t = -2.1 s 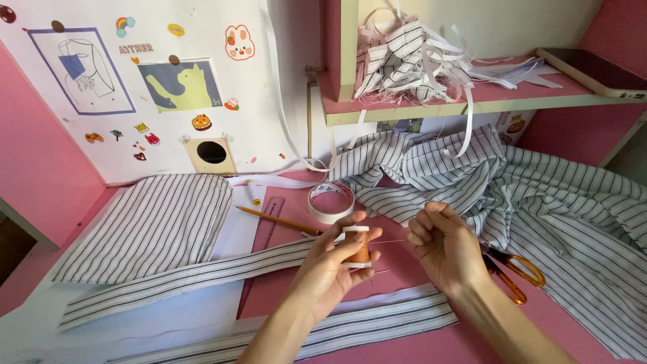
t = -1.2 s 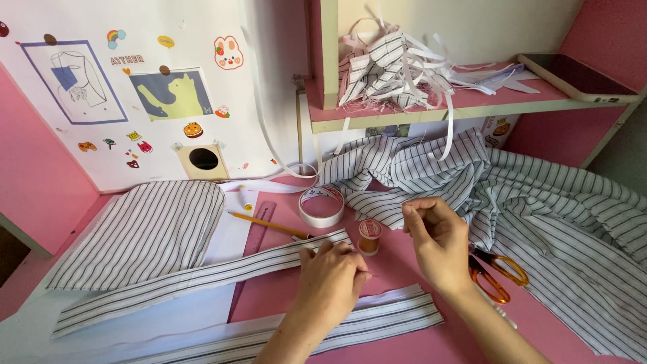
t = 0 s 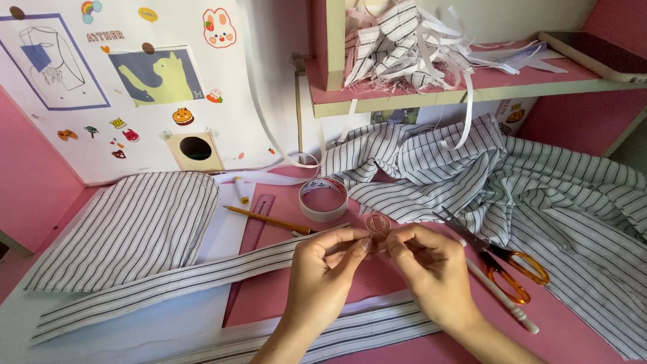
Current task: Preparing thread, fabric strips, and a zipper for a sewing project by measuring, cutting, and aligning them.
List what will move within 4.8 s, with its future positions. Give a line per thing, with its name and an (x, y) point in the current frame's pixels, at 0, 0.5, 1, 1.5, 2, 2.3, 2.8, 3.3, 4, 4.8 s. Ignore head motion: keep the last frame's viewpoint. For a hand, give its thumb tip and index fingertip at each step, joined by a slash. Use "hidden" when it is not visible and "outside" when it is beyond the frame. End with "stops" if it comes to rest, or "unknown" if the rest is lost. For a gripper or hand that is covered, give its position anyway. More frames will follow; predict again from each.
sewing needle: (372, 237) (375, 239) (376, 238) (376, 238) (368, 236) (369, 239) (379, 255) (371, 243) (370, 241) (373, 238)
left hand: (369, 242)/(376, 237) (371, 244)/(378, 239) (370, 244)/(376, 238) (370, 244)/(379, 238) (362, 242)/(367, 235) (363, 244)/(368, 241) (365, 260)/(368, 271) (366, 245)/(368, 244) (360, 242)/(363, 243) (363, 238)/(367, 238)
right hand: (389, 241)/(383, 250) (389, 247)/(384, 252) (389, 243)/(384, 252) (390, 244)/(383, 246) (377, 244)/(370, 233) (374, 245)/(371, 237) (410, 215)/(409, 219) (372, 246)/(366, 246) (372, 244)/(365, 256) (375, 250)/(361, 245)

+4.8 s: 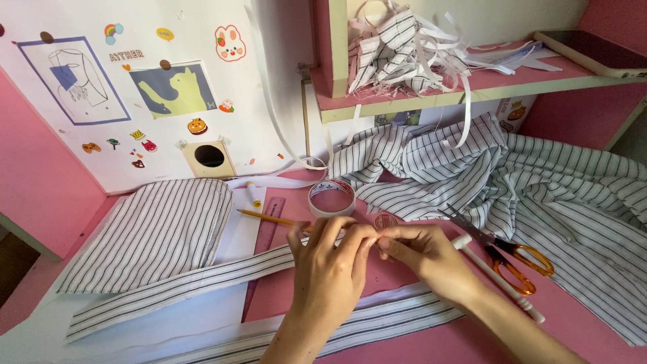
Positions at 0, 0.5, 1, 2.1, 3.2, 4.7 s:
left hand: (369, 237)/(373, 237) (368, 239)/(369, 243) (371, 240)/(374, 237) (380, 250)/(380, 237) (363, 243)/(364, 247) (368, 241)/(372, 240)
right hand: (381, 249)/(368, 244) (375, 246)/(369, 262) (377, 247)/(366, 255) (379, 246)/(371, 261) (378, 249)/(366, 243) (379, 244)/(368, 242)

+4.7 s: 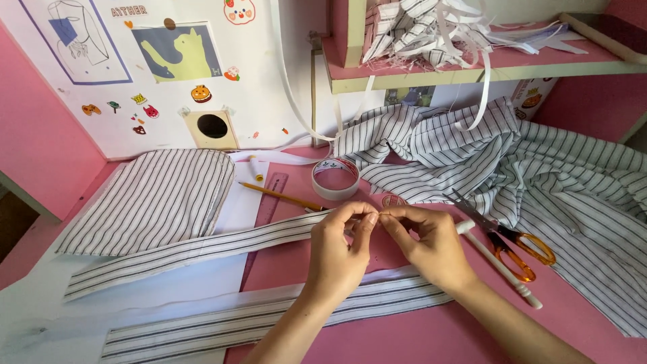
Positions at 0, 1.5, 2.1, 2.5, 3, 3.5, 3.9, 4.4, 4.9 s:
left hand: (372, 215)/(376, 215) (375, 216)/(378, 212) (369, 219)/(378, 219) (370, 221)/(375, 216) (374, 221)/(379, 220) (379, 224)/(379, 218) (380, 218)/(378, 211) (381, 220)/(379, 207) (380, 219)/(387, 207)

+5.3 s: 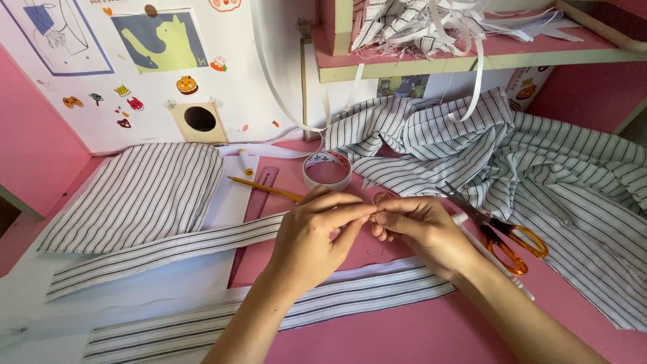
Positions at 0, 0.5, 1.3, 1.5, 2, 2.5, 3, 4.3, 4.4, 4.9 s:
left hand: (361, 212)/(376, 209) (364, 214)/(372, 211) (362, 215)/(368, 218) (363, 217)/(368, 218) (363, 217)/(370, 219) (364, 218)/(365, 222) (364, 213)/(371, 215) (359, 217)/(367, 220) (358, 218)/(365, 224) (351, 214)/(363, 205)

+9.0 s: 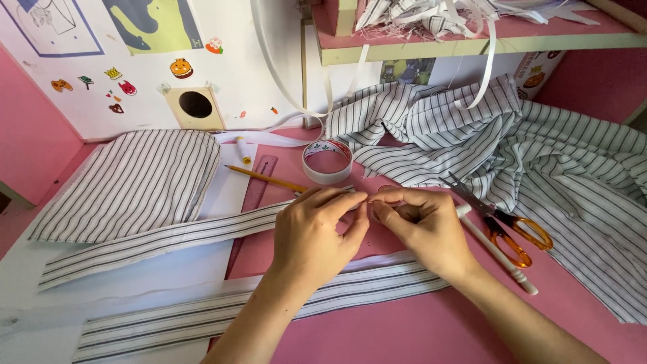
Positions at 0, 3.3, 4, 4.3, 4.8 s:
left hand: (362, 205)/(365, 200) (352, 207)/(358, 207) (351, 208)/(356, 206) (357, 210)/(364, 202) (353, 212)/(356, 184)

